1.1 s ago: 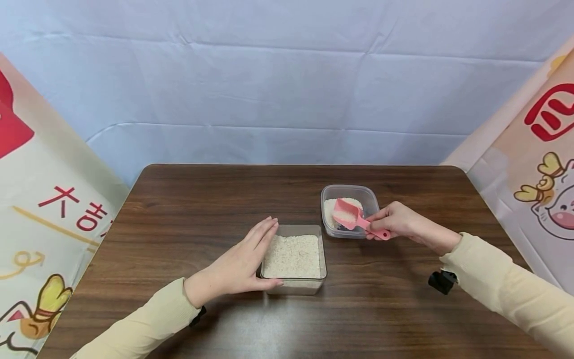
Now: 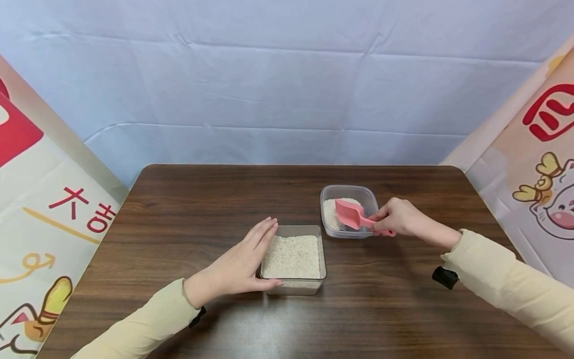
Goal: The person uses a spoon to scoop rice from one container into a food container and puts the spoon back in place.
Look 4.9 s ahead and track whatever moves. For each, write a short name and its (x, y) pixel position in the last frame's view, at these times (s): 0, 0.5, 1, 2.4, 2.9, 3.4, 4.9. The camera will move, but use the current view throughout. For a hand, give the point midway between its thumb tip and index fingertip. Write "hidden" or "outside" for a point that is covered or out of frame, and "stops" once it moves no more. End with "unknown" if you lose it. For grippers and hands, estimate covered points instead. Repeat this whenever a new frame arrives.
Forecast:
pink plastic scoop: (354, 215) (353, 213) (353, 206) (342, 208) (339, 212) (334, 218) (317, 240)
right hand: (377, 227) (376, 224) (376, 219) (371, 220) (369, 223) (363, 228) (348, 247)

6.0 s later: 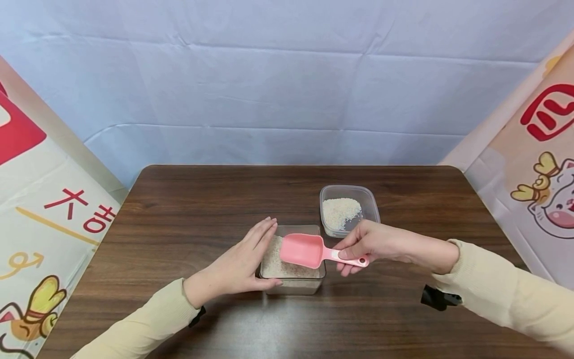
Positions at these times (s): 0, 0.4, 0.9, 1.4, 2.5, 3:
right hand: (342, 258) (340, 262) (339, 265) (337, 267) (340, 249) (350, 231)

